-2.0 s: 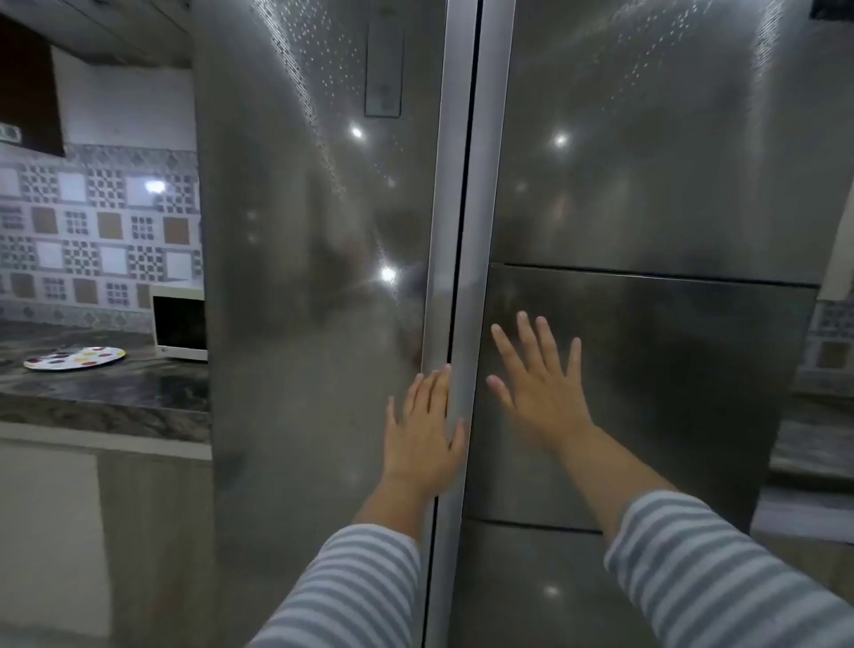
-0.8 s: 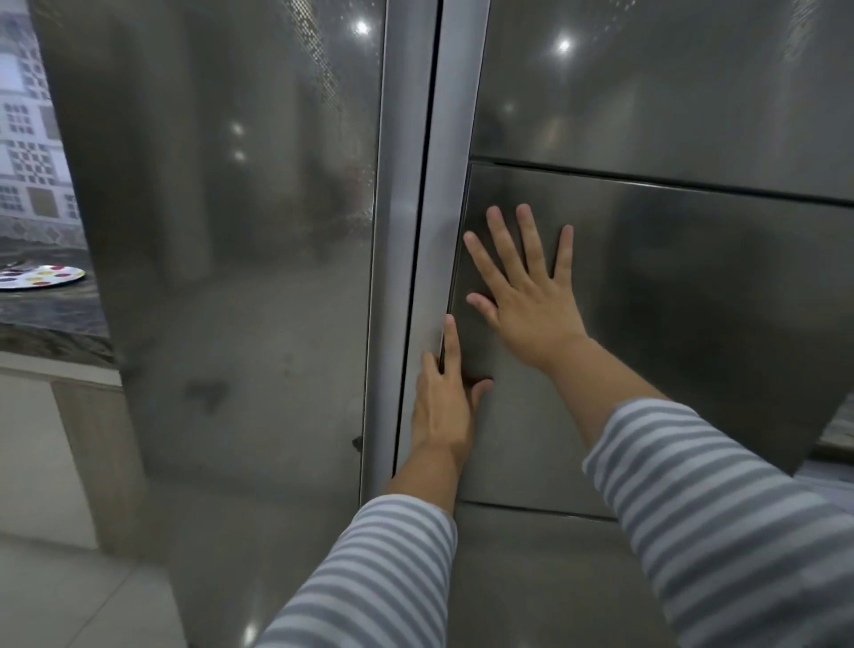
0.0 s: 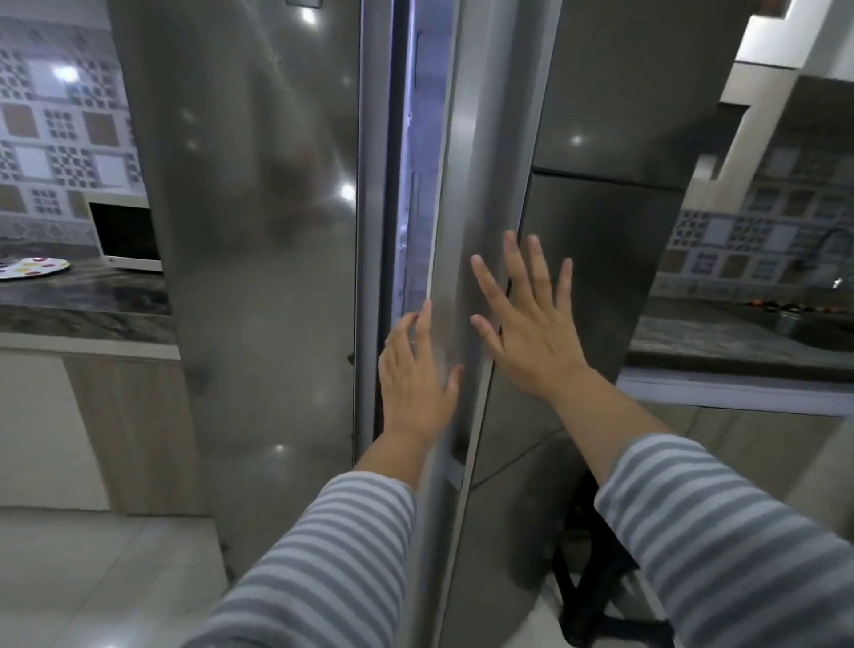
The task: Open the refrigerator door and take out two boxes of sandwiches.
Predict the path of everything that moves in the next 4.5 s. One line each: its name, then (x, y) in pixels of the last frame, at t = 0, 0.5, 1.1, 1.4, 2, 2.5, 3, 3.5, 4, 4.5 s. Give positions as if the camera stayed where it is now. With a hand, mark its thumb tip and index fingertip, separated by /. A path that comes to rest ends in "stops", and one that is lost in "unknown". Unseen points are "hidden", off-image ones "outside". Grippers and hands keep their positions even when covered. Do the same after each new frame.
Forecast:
steel refrigerator door: (567, 307) (597, 318) (631, 325) (668, 316) (653, 295) stops
left hand: (461, 365)/(422, 299) (622, 432)/(557, 332) (602, 411)/(555, 331) (445, 385)/(428, 320) (417, 339)/(410, 304) (454, 286)/(451, 279) (470, 232)/(469, 225) (470, 236)/(462, 215) (464, 235)/(452, 211) (471, 238)/(455, 210)
right hand: (476, 314)/(481, 255) (638, 363)/(660, 279) (660, 375)/(674, 283) (493, 383)/(497, 311) (442, 346)/(450, 312) (476, 290)/(480, 287) (494, 229)/(493, 230) (477, 224)/(487, 215) (476, 233)/(490, 214) (484, 236)/(501, 218)

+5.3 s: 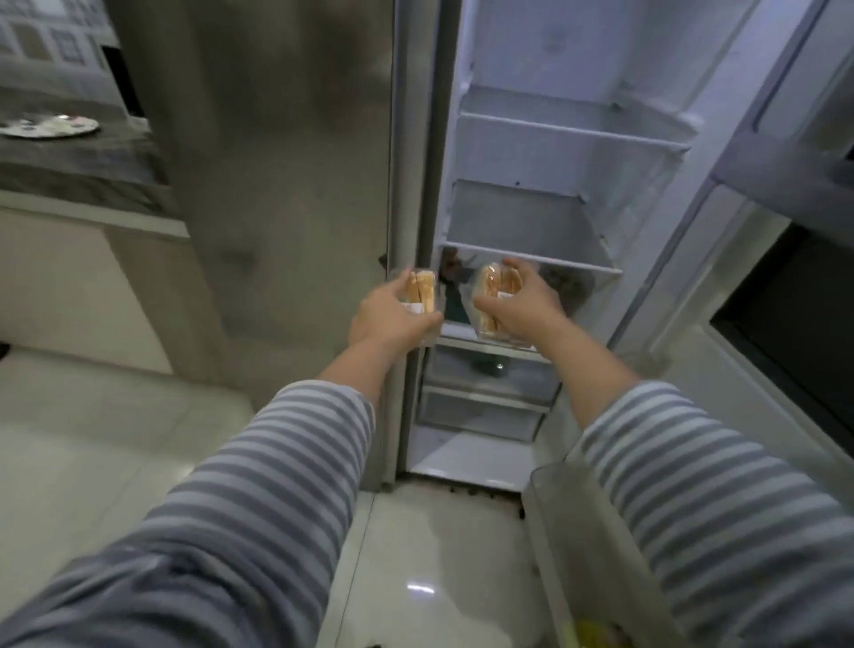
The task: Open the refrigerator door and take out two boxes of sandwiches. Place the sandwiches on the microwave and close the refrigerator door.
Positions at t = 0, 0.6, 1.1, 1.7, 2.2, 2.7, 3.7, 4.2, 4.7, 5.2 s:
clear box of pale sandwiches: (420, 302) (69, 353) outside outside outside (95, 20) (158, 16) (114, 10) (114, 10) hidden
clear box of browned sandwiches: (496, 299) (179, 339) outside outside (58, 104) (127, 24) (187, 22) (158, 17) (158, 17) hidden
left hand: (439, 311)/(409, 263) (100, 355)/(45, 313) outside outside (9, 94)/outside (105, 26)/outside (164, 18)/outside (104, 46)/(112, 39) (74, 188)/(95, 192) (74, 299)/(96, 306)
right hand: (473, 296)/(501, 257) (134, 340)/(172, 289) outside outside (39, 98)/(65, 80) (113, 22)/outside (172, 15)/(197, 0) (132, 56)/(148, 55) (96, 183)/(111, 189) (67, 313)/(98, 320)

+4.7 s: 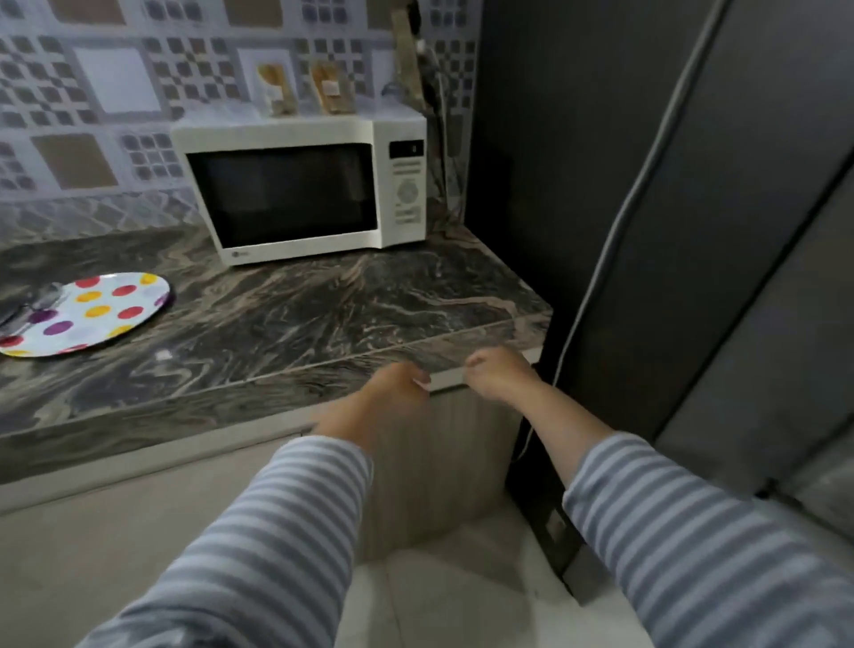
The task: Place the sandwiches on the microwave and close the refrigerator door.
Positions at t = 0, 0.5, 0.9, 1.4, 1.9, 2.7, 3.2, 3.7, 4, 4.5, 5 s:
left hand: (423, 393)/(429, 382) (799, 584)/(789, 572) outside outside outside outside outside outside outside outside outside
right hand: (465, 370)/(461, 369) outside/(834, 593) outside outside outside outside outside outside outside outside outside

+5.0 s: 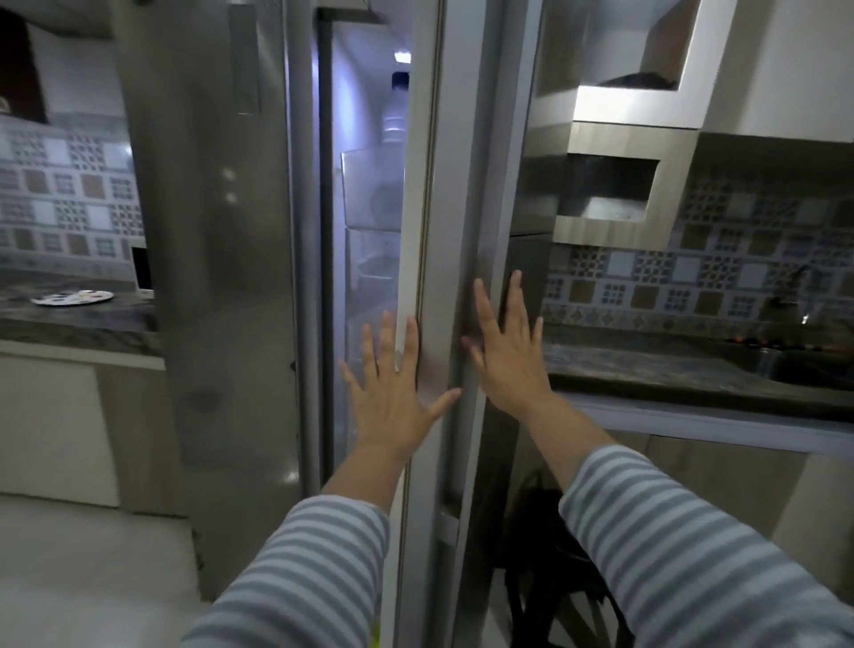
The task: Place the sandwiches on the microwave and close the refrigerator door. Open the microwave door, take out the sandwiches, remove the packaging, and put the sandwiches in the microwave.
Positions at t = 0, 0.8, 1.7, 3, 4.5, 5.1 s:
steel refrigerator door: (460, 307) (450, 298) (424, 279) (297, 403) hidden hidden
left hand: (461, 387)/(404, 314) (328, 327)/(299, 306) (355, 318)/(320, 292) (83, 451)/(77, 448) (102, 289)/(109, 288) (176, 254)/(180, 240)
right hand: (462, 338)/(483, 276) (331, 312)/(333, 269) (340, 292)/(331, 265) (123, 428)/(120, 436) (120, 290)/(119, 293) (193, 247)/(202, 244)

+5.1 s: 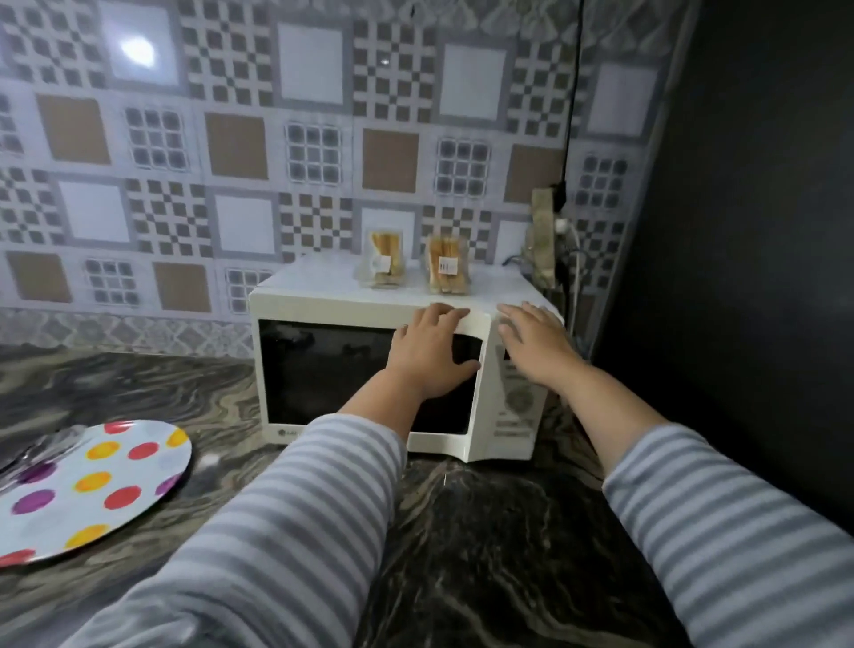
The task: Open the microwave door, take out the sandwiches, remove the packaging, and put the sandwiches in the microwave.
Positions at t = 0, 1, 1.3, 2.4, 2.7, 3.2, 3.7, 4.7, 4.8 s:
white microwave door with dark window: (363, 378) (355, 372) (363, 377) (316, 446) (253, 477) (203, 493) (156, 462) stops
left hand: (477, 357)/(464, 302) (514, 342)/(472, 289) (518, 349)/(477, 299) (363, 486)/(317, 345) (167, 538)/(194, 373) (41, 434)/(133, 369) (364, 311)/(349, 290) (404, 257)/(364, 219) (403, 258)/(364, 218)
right hand: (500, 323)/(499, 305) (511, 313)/(505, 290) (514, 312)/(509, 290) (334, 387)/(358, 366) (140, 405)/(221, 390) (140, 386)/(188, 361) (385, 342)/(397, 329) (421, 261)/(441, 233) (424, 259)/(444, 231)

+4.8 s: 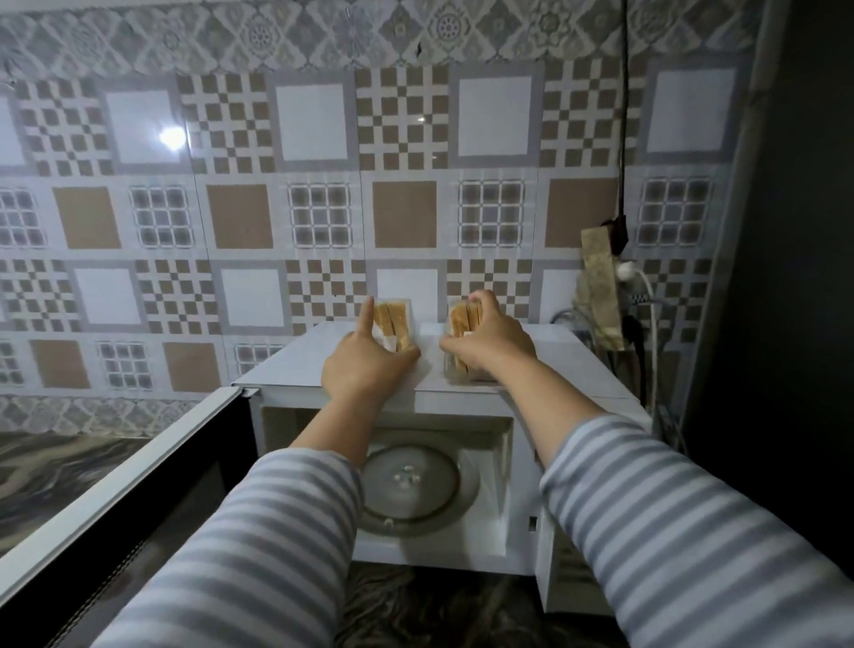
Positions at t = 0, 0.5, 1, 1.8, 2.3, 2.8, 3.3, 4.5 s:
clear box of pale sandwiches: (392, 330) (382, 434) outside outside outside outside outside (320, 645)
clear box of browned sandwiches: (467, 337) (511, 431) outside outside stops
left hand: (414, 339)/(363, 292) (417, 465)/(343, 377) outside outside outside outside outside (303, 626)/(314, 585)
right hand: (441, 340)/(466, 299) (472, 453)/(508, 375) outside outside outside outside outside outside

